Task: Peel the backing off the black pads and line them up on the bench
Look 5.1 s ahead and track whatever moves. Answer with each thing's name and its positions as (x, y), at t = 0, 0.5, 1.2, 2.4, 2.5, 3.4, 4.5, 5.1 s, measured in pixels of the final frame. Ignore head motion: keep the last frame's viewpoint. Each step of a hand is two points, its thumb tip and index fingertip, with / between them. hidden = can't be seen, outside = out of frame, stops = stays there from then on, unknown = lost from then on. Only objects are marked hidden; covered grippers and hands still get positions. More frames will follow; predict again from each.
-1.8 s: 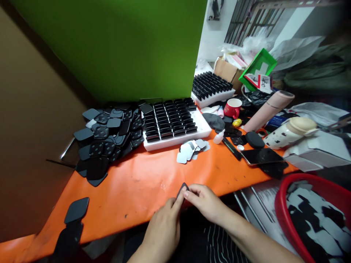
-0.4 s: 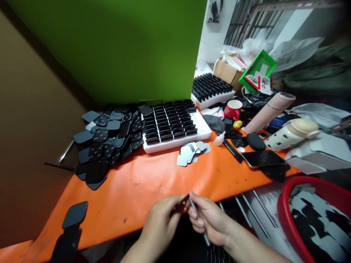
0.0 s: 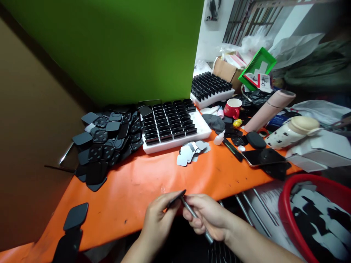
black hinged pad: (176, 199) (178, 203) (158, 171) (159, 179) stops
metal rod tool: (197, 220) (199, 222) (198, 201) (201, 183) (201, 183) (185, 184) (188, 194) (184, 194)
black hinged pad: hidden hidden hidden (102, 167) (99, 170) (176, 186) (183, 186) (180, 186)
left hand: (177, 202)/(182, 195) (175, 202)/(180, 192) (170, 182)/(165, 167) (94, 168)/(91, 165) (101, 171)/(98, 164) (182, 194)/(182, 182) (184, 200)/(185, 184) (184, 202)/(183, 181)
right hand: (185, 196)/(182, 207) (188, 191)/(189, 203) (194, 178)/(190, 188) (202, 168)/(195, 170) (201, 169)/(195, 171) (188, 184)/(184, 188) (180, 192)/(185, 201) (183, 196)/(185, 200)

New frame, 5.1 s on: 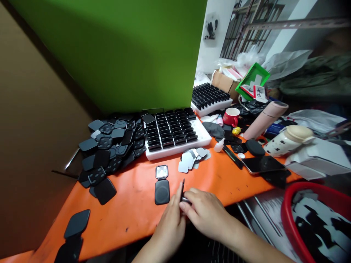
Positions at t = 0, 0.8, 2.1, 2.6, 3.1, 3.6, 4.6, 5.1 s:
black hinged pad: (182, 192) (185, 197) (184, 200) (181, 199) (184, 203) (187, 205) (185, 201) (187, 201)
left hand: (186, 208)/(185, 187) (178, 222)/(184, 196) (179, 222)/(184, 202) (177, 211)/(182, 194) (176, 225)/(185, 202) (180, 227)/(188, 204) (180, 224)/(187, 201) (180, 221)/(189, 201)
right hand: (185, 202)/(187, 206) (189, 195)/(191, 206) (183, 201)/(190, 213) (183, 199)/(185, 209) (184, 209)/(186, 218) (186, 211)/(191, 220) (185, 210)/(188, 218) (185, 207)/(192, 216)

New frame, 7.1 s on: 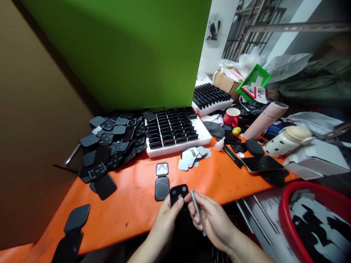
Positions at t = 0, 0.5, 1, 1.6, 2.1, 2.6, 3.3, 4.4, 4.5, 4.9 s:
metal rod tool: (199, 213) (186, 195) (194, 202) (197, 222) (196, 239) (200, 210) (210, 197) (214, 191) stops
black hinged pad: (182, 199) (183, 193) (185, 195) (181, 201) (178, 210) (147, 182) (144, 179) (147, 186) stops
right hand: (197, 192)/(188, 201) (187, 197)/(185, 204) (185, 201)/(189, 210) (187, 201)/(186, 212) (185, 195)/(185, 209) (197, 187)/(192, 199) (207, 178)/(203, 186) (214, 176)/(208, 182) (214, 176)/(208, 181) (216, 175)/(209, 179)

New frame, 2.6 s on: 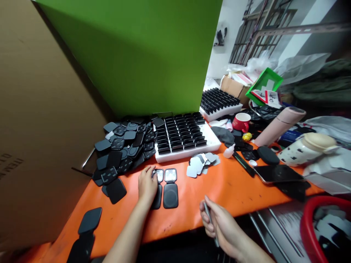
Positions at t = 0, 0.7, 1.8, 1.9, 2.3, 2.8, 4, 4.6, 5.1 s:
metal rod tool: (211, 223) (221, 208) (225, 202) (224, 201) (225, 200) (222, 200) (193, 208) (200, 206) (201, 204)
black hinged pad: (113, 185) (113, 185) (113, 185) (113, 185) (113, 185) (115, 186) (191, 202) (196, 202) (198, 200)
left hand: (156, 173)/(157, 166) (173, 192)/(174, 181) (192, 164)/(194, 162) (193, 167)/(194, 161) (142, 175)/(135, 168) (120, 180)/(116, 178) (194, 215)/(190, 191) (198, 219)/(195, 196) (201, 220)/(203, 203)
right hand: (207, 197)/(202, 210) (218, 187)/(213, 196) (225, 185)/(218, 192) (225, 185)/(218, 191) (227, 185)/(220, 188) (224, 188)/(217, 189) (193, 211)/(192, 214) (195, 213)/(202, 214) (195, 211)/(203, 212)

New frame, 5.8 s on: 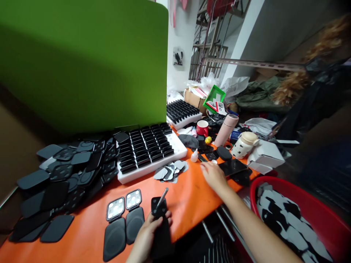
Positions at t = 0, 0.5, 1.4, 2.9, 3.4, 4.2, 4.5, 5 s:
metal rod tool: (162, 199) (158, 204) (153, 218) (180, 195) (180, 199) stops
black hinged pad: (161, 223) (158, 229) (138, 236) (173, 188) stops
black hinged pad: hidden hidden hidden (126, 245) (159, 241) (164, 237) (165, 237) (161, 226)
black and green utility knife: (202, 159) (216, 166) outside hidden hidden hidden hidden hidden
left hand: (165, 218)/(164, 209) (161, 226)/(163, 217) (148, 237)/(152, 221) (123, 232)/(123, 213) (159, 240)/(165, 219) (168, 249)/(174, 235) (169, 251)/(176, 236) (151, 223)/(172, 225)
right hand: (201, 168)/(198, 165) (216, 176)/(217, 179) (165, 211)/(160, 221) (189, 196)/(187, 188) (162, 202)/(160, 203) (166, 203)/(165, 206) (168, 199)/(166, 205) (167, 190)/(168, 202)

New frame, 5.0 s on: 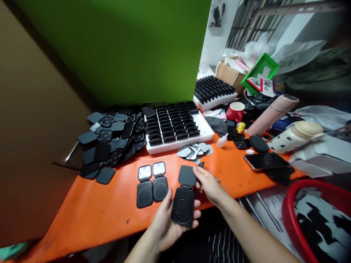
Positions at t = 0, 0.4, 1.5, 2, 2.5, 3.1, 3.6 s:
black hinged pad: (184, 196) (183, 187) (182, 189) (185, 206) (182, 207) (185, 206) (189, 195)
left hand: (176, 191)/(194, 198) (180, 195)/(190, 194) (178, 198)/(181, 189) (191, 221)/(202, 221) (181, 201)/(199, 208) (176, 199)/(198, 204) (188, 208)/(182, 189)
right hand: (193, 167)/(192, 178) (191, 172)/(185, 175) (199, 175)/(195, 178) (191, 174)/(190, 183) (196, 173)/(195, 186) (196, 173)/(192, 181) (200, 170)/(196, 174)

